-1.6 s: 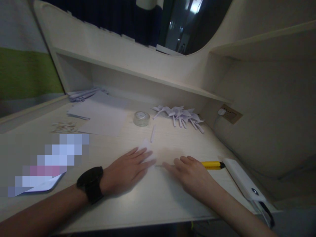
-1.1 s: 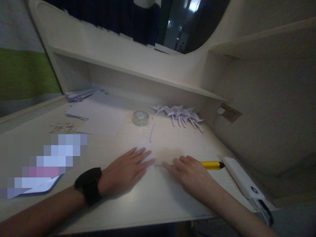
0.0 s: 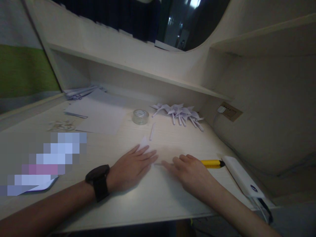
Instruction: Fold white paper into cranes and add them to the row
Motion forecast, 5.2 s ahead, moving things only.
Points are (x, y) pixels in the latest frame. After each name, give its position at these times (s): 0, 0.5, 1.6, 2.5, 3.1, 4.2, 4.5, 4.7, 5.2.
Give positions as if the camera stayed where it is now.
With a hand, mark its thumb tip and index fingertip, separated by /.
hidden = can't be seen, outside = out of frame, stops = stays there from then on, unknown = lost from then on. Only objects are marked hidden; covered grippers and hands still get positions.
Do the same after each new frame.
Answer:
yellow utility knife: (205, 163) (204, 162) (207, 167) (216, 177) (215, 176) (217, 183) stops
folded white paper triangle: (145, 145) (144, 144) (144, 145) (135, 184) stops
left hand: (152, 168)/(160, 158) (151, 167)/(160, 158) (151, 167)/(160, 158) (145, 171)/(154, 164) stops
right hand: (174, 172)/(164, 163) (173, 170)/(164, 162) (176, 171)/(165, 163) (183, 173)/(164, 163) (182, 173)/(163, 164) (175, 174)/(162, 166) stops

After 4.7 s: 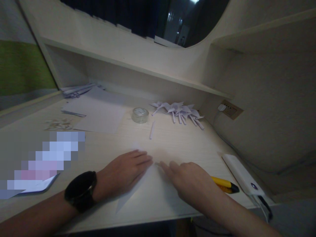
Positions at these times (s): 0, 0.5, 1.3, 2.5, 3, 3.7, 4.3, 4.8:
yellow utility knife: (219, 182) (218, 182) (218, 180) (218, 179) (228, 172) (205, 157) (207, 158) (208, 159)
folded white paper triangle: (136, 184) (136, 184) (137, 186) (136, 187) (144, 160) (149, 153) (139, 154) (141, 155)
left hand: (146, 171)/(155, 165) (145, 172)/(154, 165) (147, 171)/(155, 165) (147, 172)/(155, 164) (141, 170)/(155, 170) (144, 155)/(151, 153) (136, 159)/(150, 158) (137, 161)/(151, 162)
right hand: (177, 174)/(162, 165) (175, 174)/(162, 166) (177, 173)/(163, 165) (178, 173)/(163, 164) (189, 162)/(169, 148) (178, 153)/(164, 142) (177, 162)/(163, 155) (177, 163)/(163, 156)

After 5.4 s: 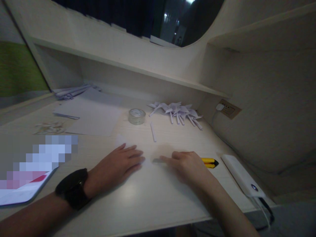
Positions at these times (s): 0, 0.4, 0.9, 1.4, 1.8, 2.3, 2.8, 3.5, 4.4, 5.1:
yellow utility knife: (206, 161) (206, 162) (205, 162) (204, 163) (204, 164) (204, 164) (205, 166) (205, 165) (205, 168) (205, 168)
folded white paper triangle: (138, 158) (137, 158) (130, 152) stops
right hand: (175, 166)/(161, 158) (175, 166)/(161, 157) (175, 166)/(161, 157) (172, 166)/(159, 159) (171, 166)/(159, 159) (171, 167)/(159, 159) (169, 167)/(158, 160) (168, 168)/(159, 160) stops

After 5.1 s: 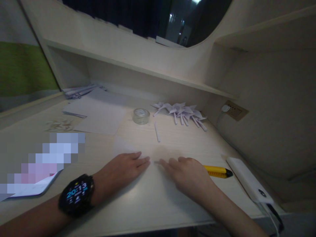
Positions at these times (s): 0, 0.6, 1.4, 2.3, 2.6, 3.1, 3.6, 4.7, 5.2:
yellow utility knife: (210, 170) (210, 171) (226, 169) (216, 167) (214, 169) stops
folded white paper triangle: (133, 151) (133, 152) (138, 158) (127, 153) stops
left hand: (138, 167)/(150, 163) (141, 167)/(151, 162) (141, 171)/(147, 173) (152, 176)/(159, 168) (150, 176)/(159, 168) stops
right hand: (170, 168)/(162, 163) (171, 170)/(163, 163) (188, 160)/(172, 149) (184, 164)/(168, 156) (180, 168)/(165, 159) (177, 168)/(165, 160) (177, 169)/(165, 160) (174, 168)/(164, 163) (176, 168)/(165, 162)

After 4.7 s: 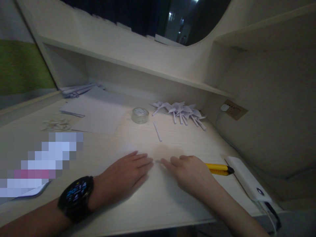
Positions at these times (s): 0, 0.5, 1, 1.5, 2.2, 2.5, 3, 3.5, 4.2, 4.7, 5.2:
yellow utility knife: (211, 168) (211, 168) (211, 166) (211, 167) (210, 167) (210, 167) (210, 167) (211, 167) (211, 168) (221, 165) (189, 153)
left hand: (148, 176)/(156, 166) (148, 175)/(158, 166) (148, 175)/(158, 166) (148, 175)/(157, 166) (148, 175)/(156, 166) (147, 175)/(156, 166) (148, 177)/(157, 166) (148, 175)/(157, 166) (148, 176)/(158, 166) (147, 175)/(157, 165) (143, 167)/(152, 157)
right hand: (173, 168)/(163, 162) (176, 167)/(164, 161) (177, 168)/(163, 160) (175, 167)/(164, 161) (175, 168)/(163, 161) (175, 168)/(163, 161) (175, 168)/(163, 161) (176, 168)/(164, 161) (175, 168)/(164, 161) (182, 158)/(169, 149) (176, 135)/(174, 130)

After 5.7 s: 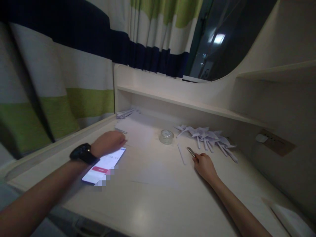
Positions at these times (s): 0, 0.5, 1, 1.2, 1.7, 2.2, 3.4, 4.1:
yellow utility knife: (196, 159) (197, 160) (200, 160) (216, 172) stops
folded white paper triangle: (156, 173) (156, 173) (156, 173) (156, 173) (156, 173) (158, 170) (170, 159) (172, 156)
left hand: (128, 141)/(120, 146) (107, 137)/(108, 137) (124, 136)/(123, 137) (166, 150)/(163, 154) (169, 174)/(167, 161) (153, 178)/(155, 164) (171, 164)/(166, 160) (171, 162)/(172, 165)
right hand: (195, 157)/(195, 159) (195, 158)/(194, 159) (194, 159)/(189, 155) (181, 166)/(178, 156) (181, 170)/(179, 175) (170, 168)/(168, 172) (177, 164)/(176, 164) (183, 167)/(182, 167)

